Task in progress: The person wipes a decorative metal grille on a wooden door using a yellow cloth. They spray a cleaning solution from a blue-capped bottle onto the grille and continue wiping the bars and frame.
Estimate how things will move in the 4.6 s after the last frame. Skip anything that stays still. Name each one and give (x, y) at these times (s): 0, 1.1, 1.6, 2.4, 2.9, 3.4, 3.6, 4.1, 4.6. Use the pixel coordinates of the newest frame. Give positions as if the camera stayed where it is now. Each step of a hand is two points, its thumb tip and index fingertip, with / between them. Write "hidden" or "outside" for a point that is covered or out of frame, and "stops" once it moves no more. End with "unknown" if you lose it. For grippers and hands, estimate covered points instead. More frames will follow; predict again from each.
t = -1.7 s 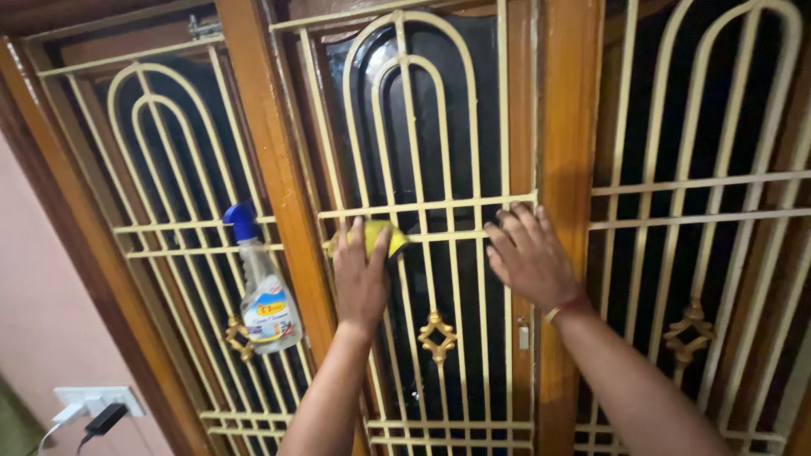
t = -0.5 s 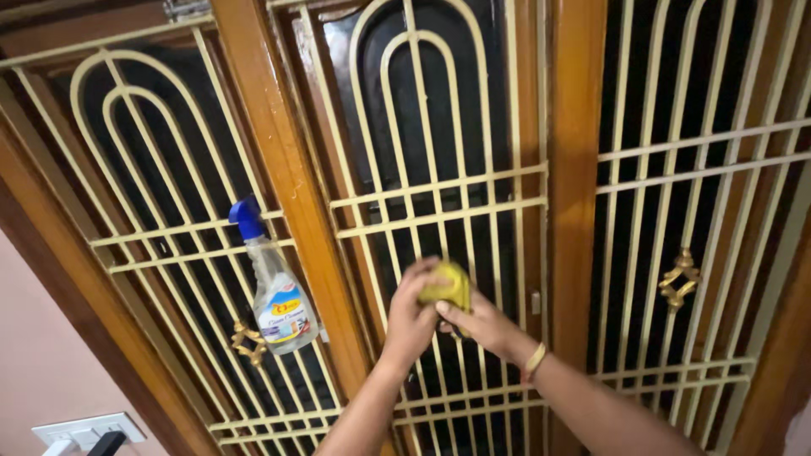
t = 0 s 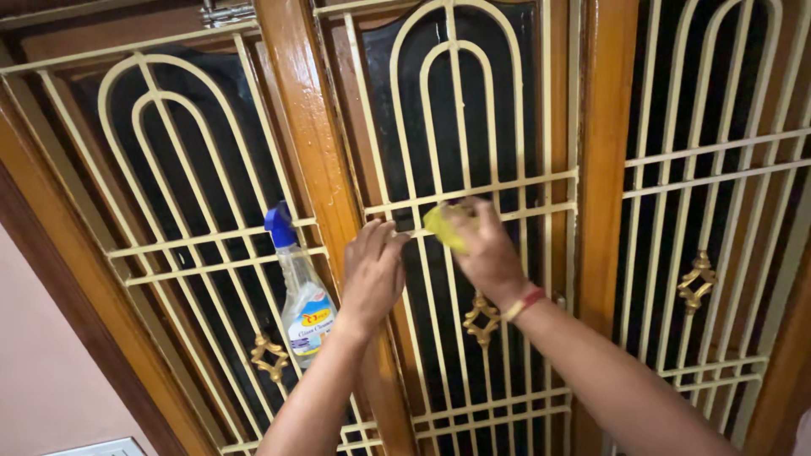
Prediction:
yellow cloth: (447, 225) (444, 324) (440, 248) (470, 238) (481, 313) (497, 288) (506, 320) (520, 275) (529, 313)
left hand: (398, 256)/(405, 232) (400, 247)/(407, 223) (398, 238)/(407, 212) (398, 232)/(403, 212) (399, 236)/(404, 216) (398, 234)/(401, 214) (400, 235)/(402, 216) (399, 237)/(404, 214) (442, 233)/(434, 195)
right hand: (447, 236)/(442, 205) (440, 345)/(421, 329) (433, 267)/(425, 249) (455, 258)/(457, 231) (476, 318)/(465, 299) (521, 299)/(478, 280) (534, 322)/(494, 302) (538, 286)/(501, 266) (531, 318)/(516, 302)

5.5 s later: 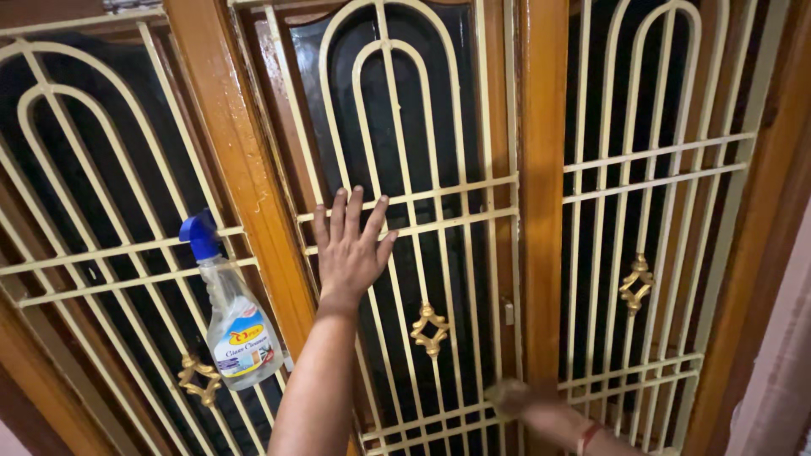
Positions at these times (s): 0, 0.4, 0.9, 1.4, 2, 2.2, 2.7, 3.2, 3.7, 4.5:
yellow cloth: (504, 400) (486, 169) (487, 172) (473, 35) (477, 166) (470, 166) (464, 44) (476, 170) (458, 65) (439, 87)
left hand: (393, 232)/(383, 198) (393, 233)/(382, 197) (393, 233)/(381, 196) (393, 233)/(384, 196) (387, 234)/(376, 198) (377, 221)/(367, 182) (364, 195)/(352, 150) stops
right hand: (514, 396)/(490, 385) (492, 183)/(472, 166) (499, 191)/(478, 171) (495, 46)/(469, 18) (493, 188)/(474, 172) (475, 191)/(465, 167) (471, 62)/(452, 38) (469, 188)/(461, 168) (468, 76)/(447, 51) (439, 105)/(427, 80)

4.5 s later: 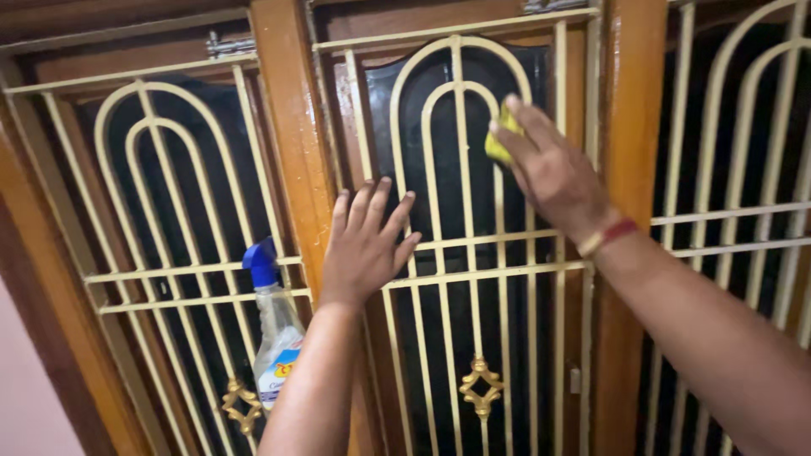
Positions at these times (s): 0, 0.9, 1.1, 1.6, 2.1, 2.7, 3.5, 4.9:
yellow cloth: (503, 136) (489, 164) (463, 114) (453, 210) (422, 97) (420, 233) (385, 172) (397, 205)
left hand: (417, 234)/(407, 192) (417, 235)/(407, 190) (415, 236)/(404, 192) (412, 239)/(402, 195) (410, 237)/(397, 193) (409, 237)/(392, 190) (416, 244)/(395, 190) (408, 240)/(381, 185)
right hand: (501, 153)/(491, 129) (483, 184)/(483, 146) (450, 142)/(455, 93) (471, 231)/(446, 220) (427, 123)/(425, 81) (417, 245)/(411, 235) (391, 203)/(366, 175) (403, 229)/(379, 214)

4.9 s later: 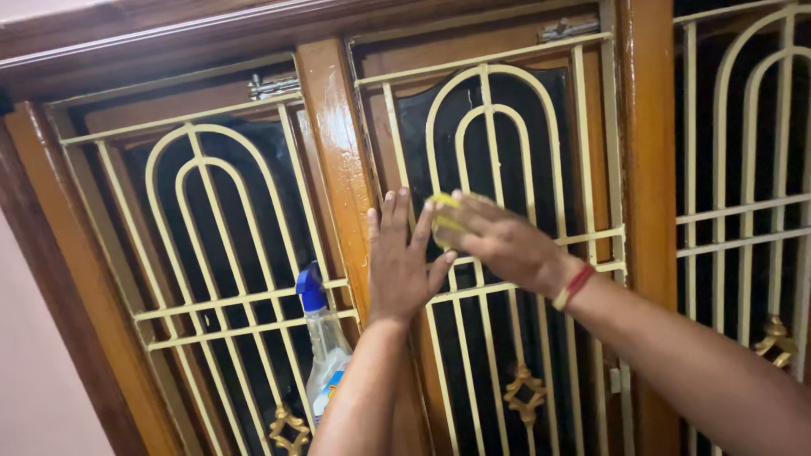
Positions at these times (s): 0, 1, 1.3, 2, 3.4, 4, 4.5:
yellow cloth: (446, 218) (480, 249) (540, 102) (555, 221) (583, 98) (600, 187) (600, 153)
left hand: (457, 251)/(431, 200) (478, 228)/(455, 178) (481, 232)/(465, 176) (477, 234)/(465, 180) (474, 233)/(463, 180) (480, 228)/(467, 178) (487, 228)/(475, 180)
right hand: (452, 241)/(429, 228) (493, 260)/(469, 253) (535, 131)/(521, 111) (556, 235)/(539, 224) (595, 107)/(570, 85) (594, 198)/(583, 170) (605, 170)/(595, 155)

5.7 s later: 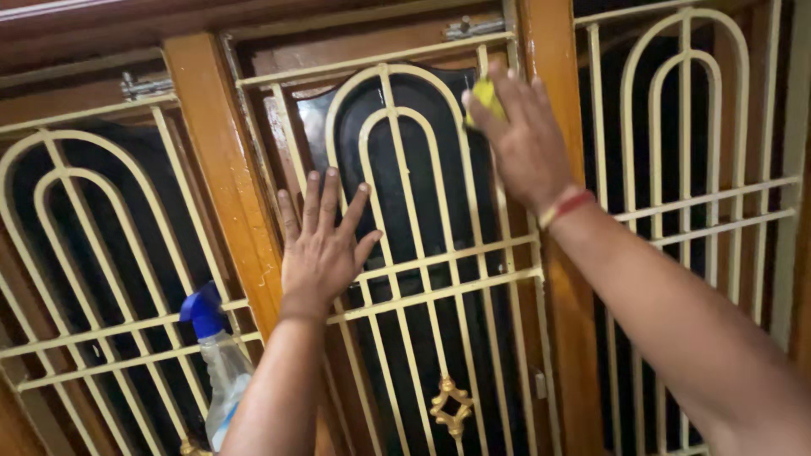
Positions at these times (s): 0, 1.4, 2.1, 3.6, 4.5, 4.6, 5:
yellow cloth: (484, 103) (540, 66) (394, 50) (344, 207) (336, 214) (319, 189) (332, 208)
left hand: (379, 233)/(363, 183) (377, 234)/(359, 185) (363, 233)/(338, 185) (322, 242)/(292, 196) (323, 218)/(318, 195) (308, 197)/(306, 176) (374, 248)/(361, 208)
right hand: (495, 117)/(466, 102) (530, 99)/(514, 66) (383, 75)/(375, 59) (322, 236)/(314, 225) (428, 226)/(419, 187) (445, 193)/(439, 167) (446, 223)/(444, 188)

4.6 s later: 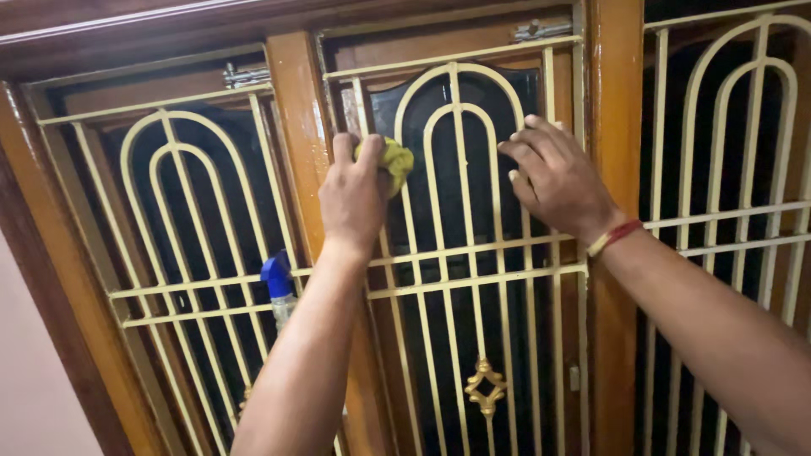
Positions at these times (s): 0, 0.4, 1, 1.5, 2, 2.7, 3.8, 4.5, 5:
yellow cloth: (389, 163) (398, 181) (390, 121) (409, 224) (365, 134) (385, 168) (409, 187) (417, 185) (428, 224)
left hand: (378, 170)/(378, 151) (432, 221)/(425, 183) (406, 145)/(397, 108) (411, 240)/(408, 211) (383, 151)/(374, 112) (384, 180)/(381, 141) (435, 225)/(426, 185) (451, 209)/(426, 167) (435, 239)/(440, 209)
right hand: (503, 173)/(499, 149) (500, 203)/(500, 170) (509, 195)/(513, 156) (521, 199)/(523, 167) (530, 196)/(529, 170) (534, 197)/(530, 173) (533, 198)/(526, 175) stops

